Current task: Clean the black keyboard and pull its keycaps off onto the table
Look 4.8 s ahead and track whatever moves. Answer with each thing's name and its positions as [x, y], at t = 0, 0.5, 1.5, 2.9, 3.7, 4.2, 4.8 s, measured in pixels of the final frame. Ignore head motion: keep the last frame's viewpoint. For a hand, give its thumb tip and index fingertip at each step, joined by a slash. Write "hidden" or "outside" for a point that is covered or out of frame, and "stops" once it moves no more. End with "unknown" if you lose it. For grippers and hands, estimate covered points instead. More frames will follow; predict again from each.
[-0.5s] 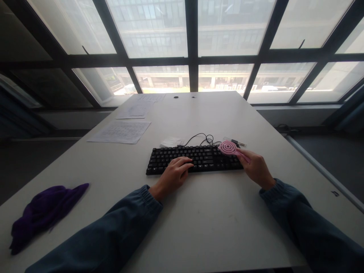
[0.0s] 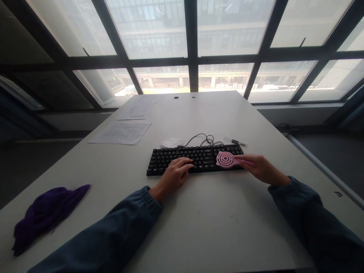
pink hairbrush: [230, 160] [241, 151] [240, 149] [244, 150] [245, 159] [252, 158] [255, 142]
right hand: [239, 163]/[232, 157] [249, 156]/[243, 148] [247, 154]/[243, 147] [252, 154]/[246, 148] [254, 162]/[247, 155] [262, 160]/[255, 154] [261, 147]/[259, 142]

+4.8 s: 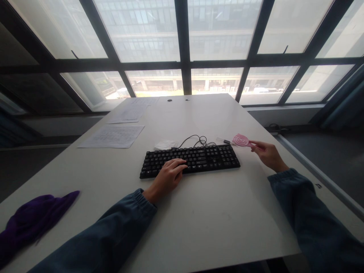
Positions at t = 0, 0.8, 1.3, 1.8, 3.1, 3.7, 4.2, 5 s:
pink hairbrush: [245, 142] [243, 133] [245, 138] [243, 140] [241, 142] stops
white cleaning wipe: [164, 145] [164, 145] [164, 145] [164, 145] [164, 146] [159, 132] [187, 152] [197, 140]
left hand: [182, 170]/[188, 167] [182, 171]/[189, 168] [181, 170]/[188, 168] [180, 169]/[188, 166] [161, 144]/[159, 144] [153, 129]/[154, 132] [183, 146]/[184, 147] [147, 158]/[152, 153]
right hand: [250, 146]/[249, 142] [244, 137]/[245, 137] [249, 142]/[250, 143] [245, 143]/[248, 146] [226, 147]/[223, 146] [223, 148]/[219, 147] [184, 152]/[184, 151] [198, 142]/[197, 146]

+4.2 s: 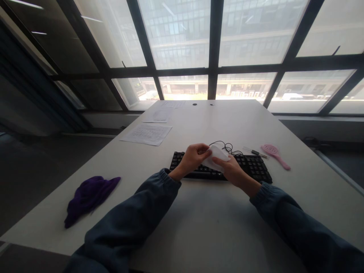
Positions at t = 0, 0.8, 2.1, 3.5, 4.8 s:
white cleaning wipe: [215, 157] [225, 145] [176, 173] [175, 166] [177, 168]
left hand: [214, 151]/[213, 151] [176, 156]/[179, 152] [173, 159]/[177, 163] [176, 160]/[178, 160] [175, 166]/[177, 163]
right hand: [214, 157]/[212, 155] [228, 148]/[225, 151] [182, 185]/[172, 174] [178, 175]/[171, 169] [179, 176]/[173, 168]

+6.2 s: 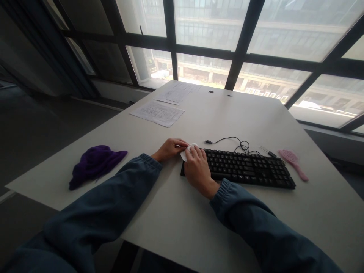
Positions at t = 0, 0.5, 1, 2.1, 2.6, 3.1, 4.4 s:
white cleaning wipe: [188, 152] [188, 152] [188, 152] [188, 159] [187, 162] [188, 150] [190, 153]
left hand: [188, 148]/[190, 147] [188, 150]/[190, 148] [188, 149]/[189, 147] [189, 152]/[193, 153] [185, 145]/[188, 146] [184, 145]/[187, 147] [188, 156]/[190, 155]
right hand: [187, 160]/[186, 148] [187, 160]/[186, 148] [187, 160]/[185, 149] [183, 170]/[182, 163] [185, 172]/[186, 172] [186, 153]/[186, 155] [190, 158]/[189, 159]

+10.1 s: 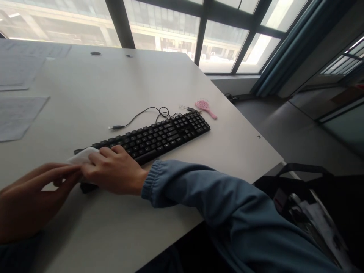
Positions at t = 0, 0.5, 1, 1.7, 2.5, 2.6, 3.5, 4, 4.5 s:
white cleaning wipe: [82, 159] [80, 158] [82, 166] [79, 167] [80, 166] [79, 166] stops
right hand: [85, 171]/[89, 168] [90, 168]/[91, 168] [88, 173]/[94, 174] [86, 172]/[92, 170] [86, 174]/[92, 173] [86, 174]/[92, 174] [89, 175]/[92, 175] [86, 176]/[93, 174] [83, 180]/[90, 178]

